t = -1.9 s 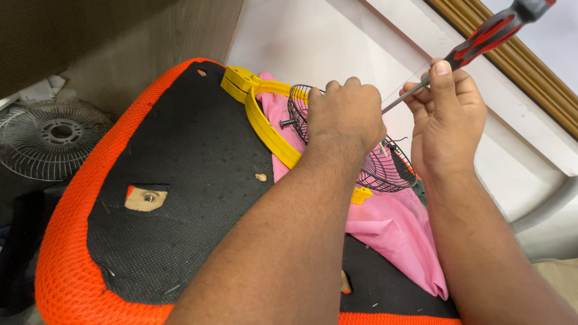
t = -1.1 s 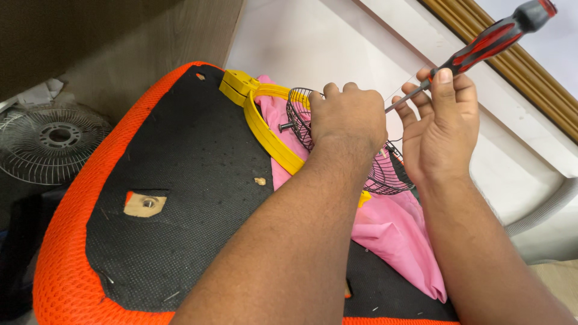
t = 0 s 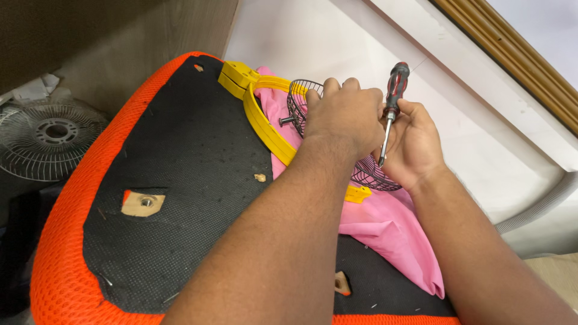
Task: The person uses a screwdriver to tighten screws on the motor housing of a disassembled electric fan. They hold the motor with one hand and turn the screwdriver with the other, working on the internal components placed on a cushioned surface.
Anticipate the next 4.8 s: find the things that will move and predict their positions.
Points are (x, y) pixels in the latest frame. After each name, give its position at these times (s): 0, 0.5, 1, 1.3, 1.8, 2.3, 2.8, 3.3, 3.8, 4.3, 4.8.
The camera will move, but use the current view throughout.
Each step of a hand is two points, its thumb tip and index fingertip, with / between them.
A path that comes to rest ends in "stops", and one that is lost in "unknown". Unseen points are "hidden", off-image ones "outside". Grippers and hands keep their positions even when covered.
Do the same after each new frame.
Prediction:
red and black screwdriver: (392, 108) (392, 112) (389, 115) (388, 117) (391, 120) (389, 124) (389, 125) stops
left hand: (374, 125)/(373, 112) (376, 125)/(377, 119) (374, 128)/(376, 125) (371, 127)/(369, 107) (375, 130)/(373, 108) (376, 126)/(379, 122) (375, 130)/(380, 121) (374, 133)/(378, 120) (372, 133)/(377, 123) (370, 135)/(377, 117) (370, 138)/(380, 131)
right hand: (402, 98)/(383, 108) (399, 99)/(375, 103) (396, 102)/(370, 110) (395, 106)/(370, 110) (398, 107)/(378, 111) (394, 106)/(376, 114) (391, 109)/(381, 117) (390, 109)/(373, 113) stops

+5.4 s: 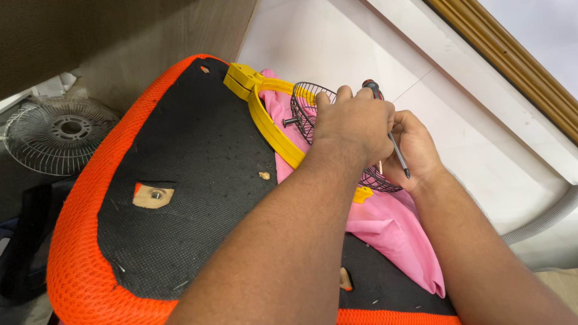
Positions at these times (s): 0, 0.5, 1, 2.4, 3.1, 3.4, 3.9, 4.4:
left hand: (373, 143)/(383, 130) (373, 140)/(383, 126) (375, 144)/(385, 122) (377, 136)/(382, 121) (376, 135)/(384, 121) (373, 138)/(385, 128) (372, 143)/(382, 128) (377, 138)/(382, 117)

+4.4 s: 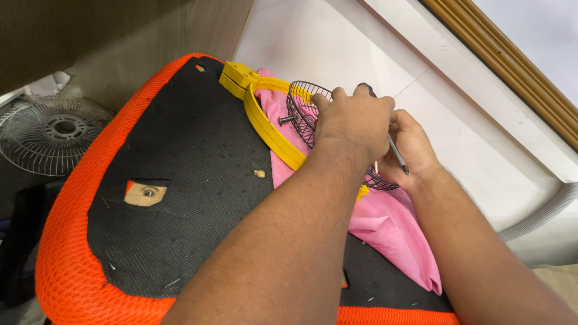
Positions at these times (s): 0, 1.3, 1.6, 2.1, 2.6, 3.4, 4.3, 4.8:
fan motor with black wire grille: (349, 136) (358, 140) (359, 140) (358, 139) (359, 139) (364, 135) stops
left hand: (373, 136)/(379, 116) (371, 164)/(373, 106) (366, 157)/(358, 97) (362, 144)/(361, 98) (369, 147)/(365, 98) (388, 136)/(376, 92) (386, 133)/(374, 92) (386, 142)/(372, 92)
right hand: (386, 113)/(373, 121) (363, 147)/(357, 134) (362, 153)/(352, 148) (362, 150)/(355, 142) (391, 130)/(365, 129) (386, 126)/(370, 130) (390, 123)/(379, 130) (389, 131)/(388, 130)

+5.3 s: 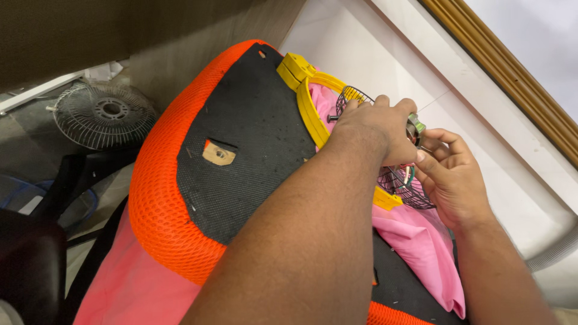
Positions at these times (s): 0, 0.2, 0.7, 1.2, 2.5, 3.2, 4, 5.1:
left hand: (417, 163)/(409, 111) (419, 165)/(406, 114) (417, 163)/(406, 112) (417, 153)/(406, 111) (415, 157)/(401, 112) (411, 157)/(398, 110) (411, 157)/(405, 118) (402, 161)/(409, 151)
right hand: (420, 155)/(428, 136) (417, 155)/(424, 136) (414, 156)/(425, 135) (417, 148)/(421, 149) (413, 152)/(419, 143) (414, 154)/(413, 145) (422, 145)/(413, 131) (426, 140)/(409, 139)

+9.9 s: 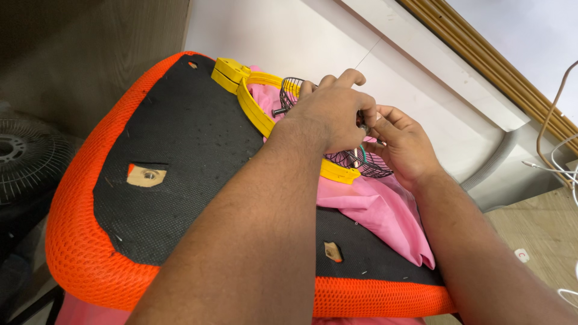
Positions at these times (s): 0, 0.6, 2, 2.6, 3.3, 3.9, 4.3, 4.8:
red and black screwdriver: hidden hidden hidden hidden (365, 96) (408, 88) (426, 73) (422, 72)
left hand: (358, 136)/(368, 127) (381, 114)/(366, 107) (364, 144)/(352, 133) (353, 153)/(352, 130) (356, 147)/(345, 131) (352, 146)/(346, 129) (365, 138)/(347, 129) (364, 142)/(347, 130)
right hand: (376, 114)/(366, 114) (377, 113)/(366, 115) (375, 112)/(362, 114) (355, 137)/(351, 137) (378, 116)/(365, 123) (391, 101)/(383, 112) (385, 100)/(379, 104) (383, 102)/(377, 107)

